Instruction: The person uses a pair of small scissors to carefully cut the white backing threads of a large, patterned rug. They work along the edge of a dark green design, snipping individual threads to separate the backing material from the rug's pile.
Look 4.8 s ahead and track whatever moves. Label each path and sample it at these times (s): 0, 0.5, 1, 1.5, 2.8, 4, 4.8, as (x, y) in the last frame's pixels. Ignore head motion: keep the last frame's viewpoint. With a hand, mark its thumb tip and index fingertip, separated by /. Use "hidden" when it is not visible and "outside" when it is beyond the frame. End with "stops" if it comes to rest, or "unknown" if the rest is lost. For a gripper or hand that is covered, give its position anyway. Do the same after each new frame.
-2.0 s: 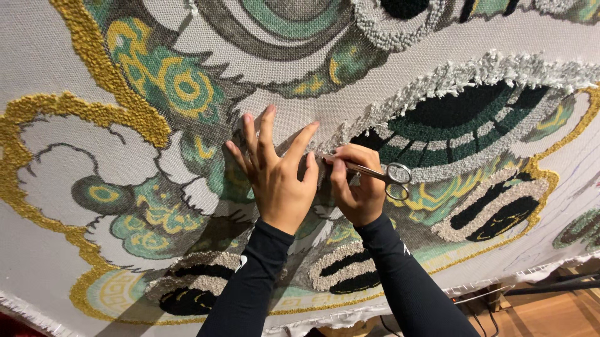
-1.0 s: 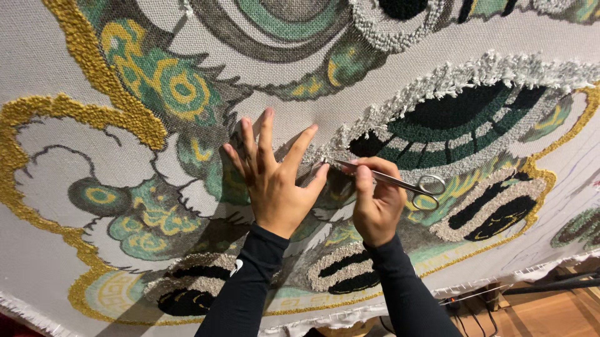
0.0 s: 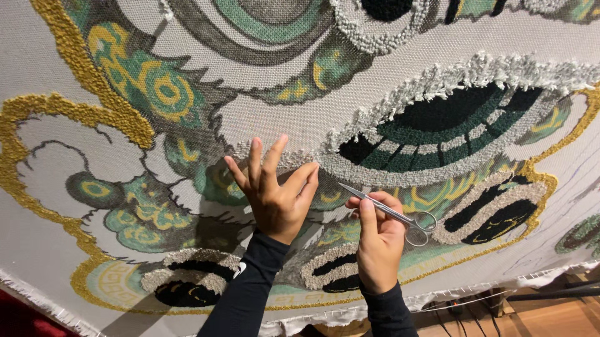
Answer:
small silver scissors: (388, 210) (397, 202) (361, 184) (353, 178) (351, 175) (353, 177) (357, 176)
left hand: (316, 171)/(315, 169) (313, 171)/(310, 165) (318, 182)/(313, 166) (311, 187)/(311, 170) (309, 187)/(305, 163) (309, 194)/(306, 166) (313, 196)/(309, 163)
right hand: (368, 204)/(370, 195) (374, 196)/(375, 187) (335, 176)/(336, 164) (328, 168)/(327, 158) (329, 167)/(331, 158) (327, 168)/(327, 160) (331, 169)/(332, 158)

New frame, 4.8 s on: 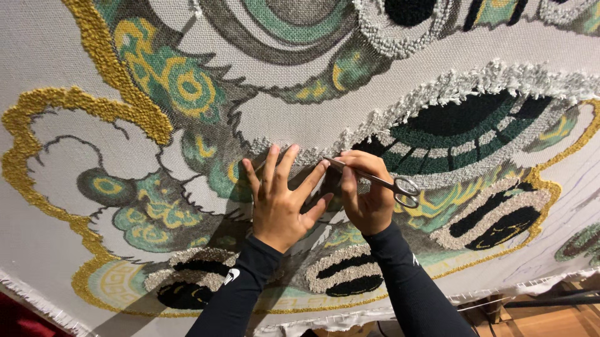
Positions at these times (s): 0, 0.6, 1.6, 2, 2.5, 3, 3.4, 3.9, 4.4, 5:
small silver scissors: (374, 179) (373, 177) (369, 173) (372, 173) (372, 172) (390, 176) (384, 177) (372, 174) (384, 177) (390, 178)
left hand: (327, 198)/(325, 165) (328, 198)/(324, 166) (325, 194)/(319, 158) (328, 192)/(320, 158) (327, 193)/(319, 159) (333, 198)/(327, 162) (336, 201)/(331, 166) (330, 190)/(325, 168) (326, 168)/(319, 162) (326, 166)/(320, 167)
right hand: (348, 171)/(350, 160) (345, 168)/(348, 157) (340, 162)/(345, 154) (344, 164)/(347, 156) (344, 164)/(347, 154) (363, 167)/(366, 158) (355, 170)/(358, 159) (346, 165)/(350, 157) (358, 170)/(359, 161) (362, 169)/(364, 162)

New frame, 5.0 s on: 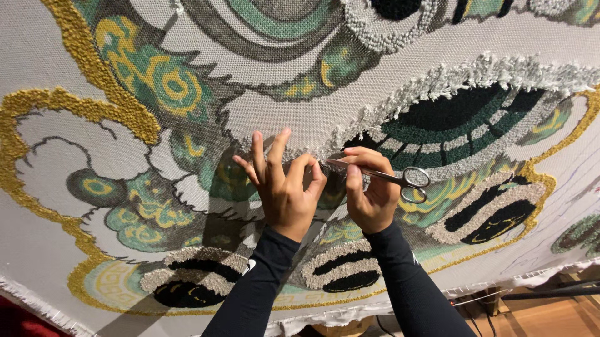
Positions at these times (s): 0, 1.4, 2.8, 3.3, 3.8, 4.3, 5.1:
small silver scissors: (380, 175) (382, 174) (362, 178) (354, 175) (349, 174) (357, 176) (392, 163)
left hand: (316, 164)/(311, 165) (318, 162)/(310, 166) (308, 157)/(278, 121) (308, 155)/(277, 120) (307, 154)/(276, 119) (308, 154)/(277, 120) (321, 184)/(312, 174)
right hand: (352, 167)/(354, 159) (356, 167)/(357, 159) (337, 166)/(336, 158) (329, 163)/(329, 154) (326, 162)/(326, 155) (333, 163)/(333, 157) (370, 158)/(370, 153)

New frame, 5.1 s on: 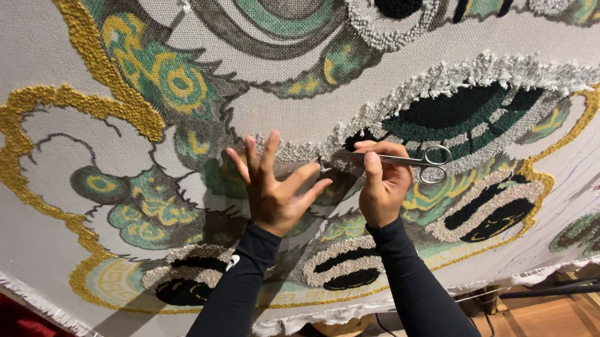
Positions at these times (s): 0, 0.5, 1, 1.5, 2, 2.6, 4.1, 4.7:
small silver scissors: (394, 159) (389, 162) (387, 163) (379, 165) (363, 168) stops
left hand: (323, 180)/(314, 170) (328, 166)/(314, 168) (329, 180)/(321, 184) (320, 160)/(313, 155) (318, 157)/(311, 132) (315, 154)/(310, 114) (317, 149)/(309, 113) (318, 149)/(308, 113)
right hand: (372, 154)/(372, 150) (364, 156)/(364, 152) (361, 158)/(362, 152) (355, 159)/(355, 151) (338, 158)/(340, 150) (341, 161)/(339, 152) (339, 157)/(338, 149) (341, 158)/(343, 150)

